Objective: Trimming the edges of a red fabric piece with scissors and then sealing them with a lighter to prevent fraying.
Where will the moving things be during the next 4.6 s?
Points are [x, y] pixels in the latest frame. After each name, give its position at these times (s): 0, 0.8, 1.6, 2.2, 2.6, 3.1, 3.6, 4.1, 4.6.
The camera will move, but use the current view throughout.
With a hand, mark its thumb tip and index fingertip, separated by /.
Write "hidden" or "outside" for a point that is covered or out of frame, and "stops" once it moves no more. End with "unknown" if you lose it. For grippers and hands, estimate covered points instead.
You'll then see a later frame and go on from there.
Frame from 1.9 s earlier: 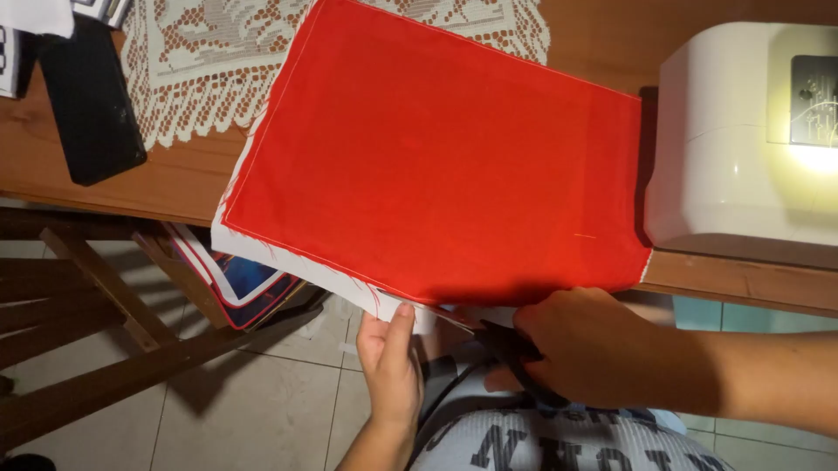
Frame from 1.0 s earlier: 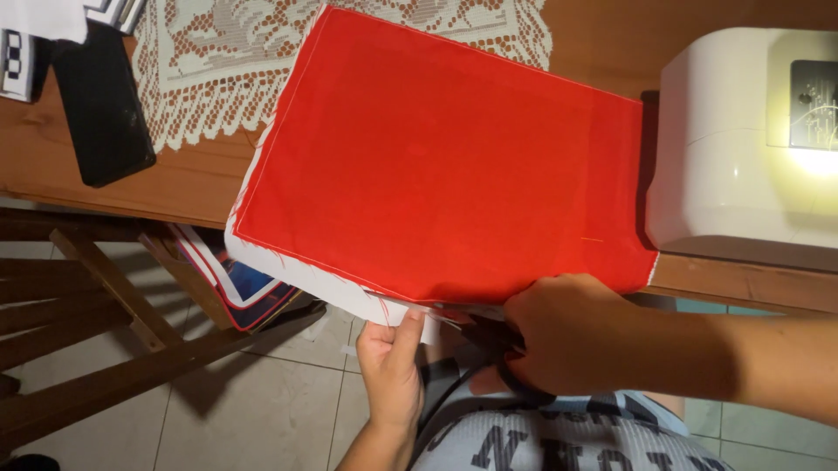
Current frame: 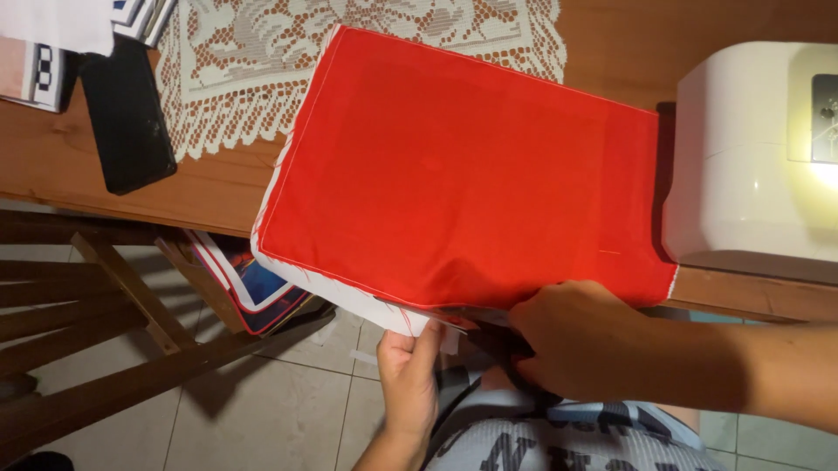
red fabric piece with white backing: [465, 179] [463, 179] [471, 183] [473, 184] [473, 185] [475, 187] [475, 187] [478, 185] [482, 189]
black-handled scissors: [479, 328] [474, 323] [469, 323] [462, 324] [457, 323] [458, 322] [452, 322] stops
left hand: [438, 316]/[455, 312] [404, 301]/[401, 275] [414, 307]/[430, 303] [382, 307]/[381, 275] [384, 304]/[378, 274] [387, 308]/[385, 281] [372, 311]/[368, 280] [378, 308]/[372, 282] [383, 313]/[383, 284]
right hand: [519, 368]/[540, 347] [490, 372]/[528, 339] [489, 368]/[533, 336] [478, 371]/[533, 341] [458, 381]/[518, 338] [465, 373]/[512, 332] [460, 373]/[508, 335] [492, 353]/[512, 337] [454, 373]/[509, 337]

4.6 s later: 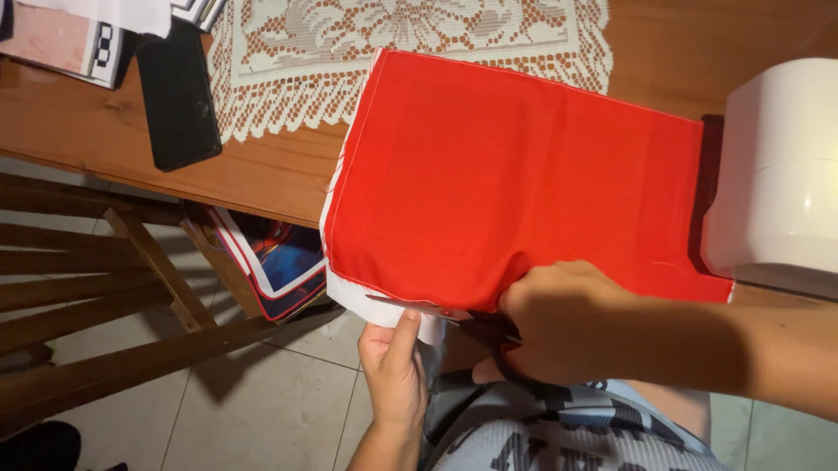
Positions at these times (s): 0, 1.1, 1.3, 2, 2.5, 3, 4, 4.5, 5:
red fabric piece with white backing: [517, 191] [522, 195] [520, 196] [522, 196] [529, 199] [508, 199] [491, 218] [501, 211] [504, 212]
black-handled scissors: [474, 321] [472, 322] [471, 322] [471, 322] [475, 324] [504, 329] [510, 333] stops
left hand: [411, 307]/[411, 278] [405, 307]/[398, 280] [405, 308]/[397, 278] [394, 310]/[383, 276] [393, 314]/[377, 280] [412, 332]/[408, 303] [416, 341]/[414, 309] [408, 337]/[405, 307] [423, 340]/[408, 303]
right hand: [479, 372]/[535, 340] [477, 383]/[536, 341] [485, 370]/[530, 337] [491, 369]/[539, 340] [493, 369]/[542, 337] [522, 374]/[579, 345] [534, 382]/[579, 365] [535, 384]/[593, 349] [537, 401]/[576, 357]

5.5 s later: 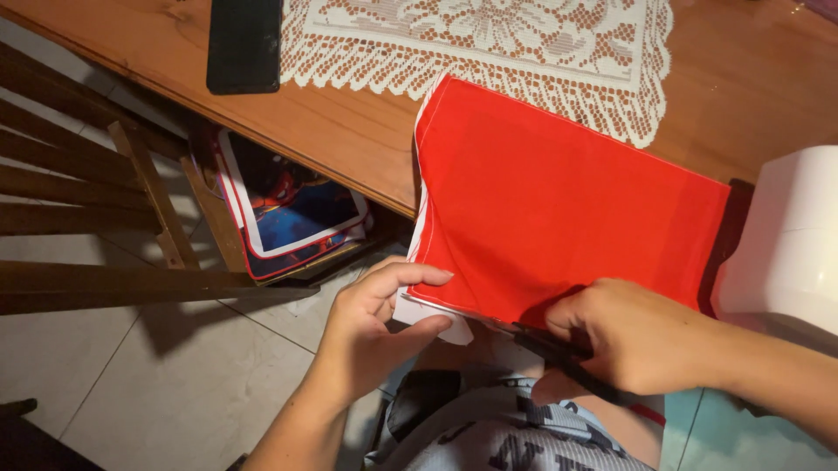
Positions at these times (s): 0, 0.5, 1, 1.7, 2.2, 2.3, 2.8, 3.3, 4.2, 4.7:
red fabric piece with white backing: [557, 212] [559, 214] [558, 214] [563, 221] [564, 223] [566, 224] [568, 225] [555, 211] [543, 127] [550, 136]
black-handled scissors: [520, 335] [522, 333] [522, 335] [518, 342] [512, 341] [512, 340] [506, 338] [534, 163] [551, 40] [591, 386]
white fabric trimming strip: hidden hidden hidden [458, 344] [463, 344] [467, 345] [475, 350] [387, 319] hidden hidden
left hand: [448, 321]/[447, 281] [455, 321]/[455, 287] [454, 323]/[453, 281] [461, 340]/[464, 293] [463, 343]/[462, 279] [464, 345]/[463, 276] [471, 347]/[475, 277] [364, 325]/[362, 282] [454, 251]/[454, 249] [475, 292]/[479, 300]
right hand: [535, 398]/[592, 358] [537, 380]/[595, 356] [536, 378]/[593, 357] [539, 399]/[587, 360] [534, 409]/[583, 358] [529, 398]/[584, 356] [524, 398]/[573, 351] [534, 207]/[593, 189] [546, 108]/[585, 64] [604, 453]/[608, 418]

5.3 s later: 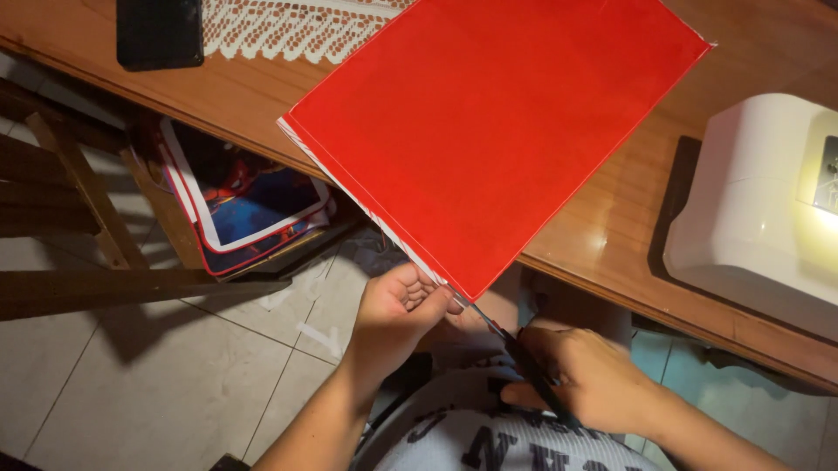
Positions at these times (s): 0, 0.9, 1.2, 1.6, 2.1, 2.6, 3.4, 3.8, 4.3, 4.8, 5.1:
red fabric piece with white backing: [495, 107] [496, 121] [498, 120] [507, 120] [504, 120] [503, 126] [503, 127] [507, 130] [512, 131] [514, 135] [517, 136]
black-handled scissors: [508, 343] [509, 344] [502, 339] [491, 335] [479, 334] [477, 334] [468, 324] [468, 324] [461, 322] [462, 327] [460, 320]
left hand: [448, 294]/[452, 302] [453, 300]/[450, 315] [457, 307]/[451, 322] [460, 311]/[462, 323] [458, 320]/[458, 329] [425, 293]/[430, 300] [430, 294]/[435, 298] [408, 282]/[411, 291] [421, 289]/[426, 297] [401, 284]/[408, 288] [405, 288]/[414, 298]
right hand: [505, 393]/[539, 376] [502, 391]/[549, 380] [496, 394]/[542, 380] [481, 395]/[524, 369] [479, 382]/[523, 367] [474, 386]/[523, 369] [470, 367]/[510, 351] [468, 375]/[514, 356] [461, 375]/[491, 345] [466, 373]/[496, 342] [460, 377]/[448, 303]

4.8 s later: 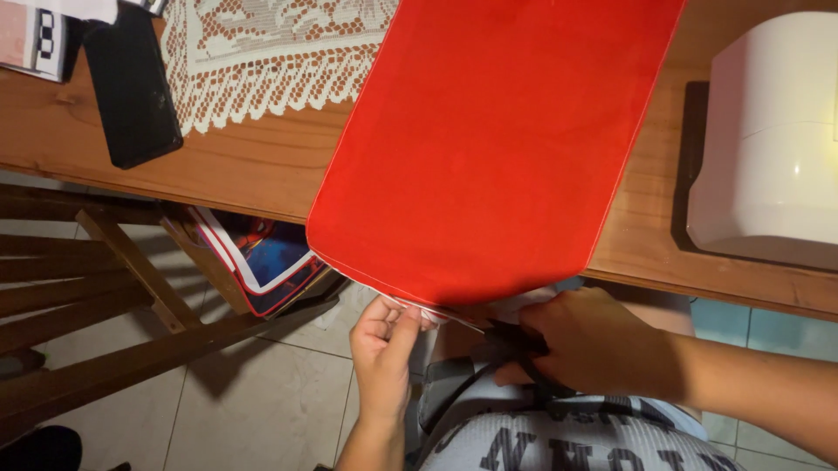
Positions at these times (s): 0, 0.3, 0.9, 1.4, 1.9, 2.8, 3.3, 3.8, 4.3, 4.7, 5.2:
red fabric piece with white backing: [495, 128] [499, 129] [504, 129] [507, 128] [507, 130] [511, 127] [510, 127] [513, 131] stops
black-handled scissors: [488, 332] [482, 329] [475, 328] [470, 325] [465, 323] [469, 321] [456, 319] [460, 319] [454, 315] [444, 314] [444, 311]
left hand: [414, 306]/[422, 308] [418, 309]/[429, 317] [425, 307]/[436, 316] [409, 303]/[418, 308] [417, 305]/[423, 317] [402, 304]/[409, 301] [404, 307]/[411, 305] [382, 302]/[392, 308] [386, 303]/[396, 304] [387, 306]/[395, 306] [369, 305]/[377, 311]
right hand: [499, 381]/[528, 341] [490, 390]/[468, 312] [484, 378]/[466, 319] [476, 385]/[501, 348] [467, 387]/[528, 350] [475, 384]/[529, 352] [460, 380]/[521, 344] [469, 379]/[523, 342] [458, 380]/[518, 338] [453, 371]/[511, 333] [450, 375]/[516, 331]

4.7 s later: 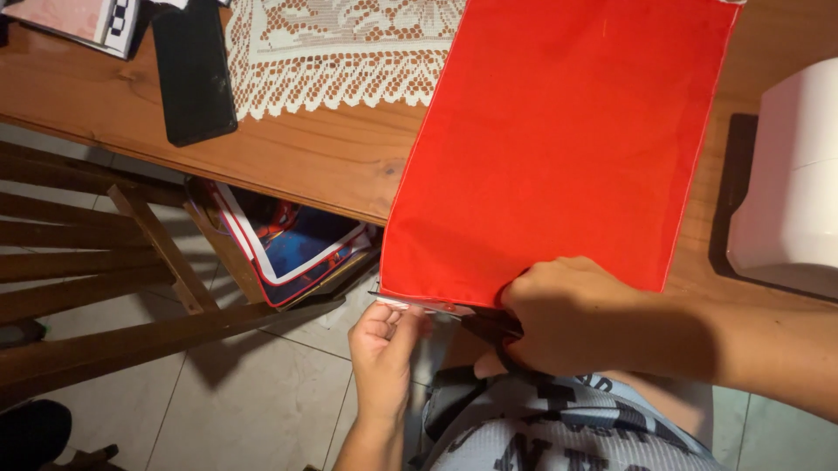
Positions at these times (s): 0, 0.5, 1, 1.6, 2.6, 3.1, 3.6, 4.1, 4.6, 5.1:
red fabric piece with white backing: [560, 143] [563, 145] [560, 144] [563, 139] [569, 133] [597, 104] [635, 118] stops
black-handled scissors: [474, 315] [474, 313] [465, 313] [455, 311] [650, 289] [733, 272] [549, 151] [344, 56] [289, 108] [289, 108]
left hand: [417, 303]/[423, 304] [400, 300]/[406, 307] [398, 302]/[403, 313] [402, 306]/[405, 319] [566, 233]/[561, 148] [612, 208]/[614, 136] [533, 147]/[559, 138] [353, 65]/[320, 26] outside outside
right hand: [480, 372]/[538, 340] [477, 375]/[544, 339] [474, 364]/[527, 337] [482, 351]/[518, 330] [621, 347]/[643, 305] [697, 323]/[683, 270] [582, 334]/[605, 291] [714, 354]/[698, 324] [682, 357]/[631, 329] [832, 424]/[774, 387]

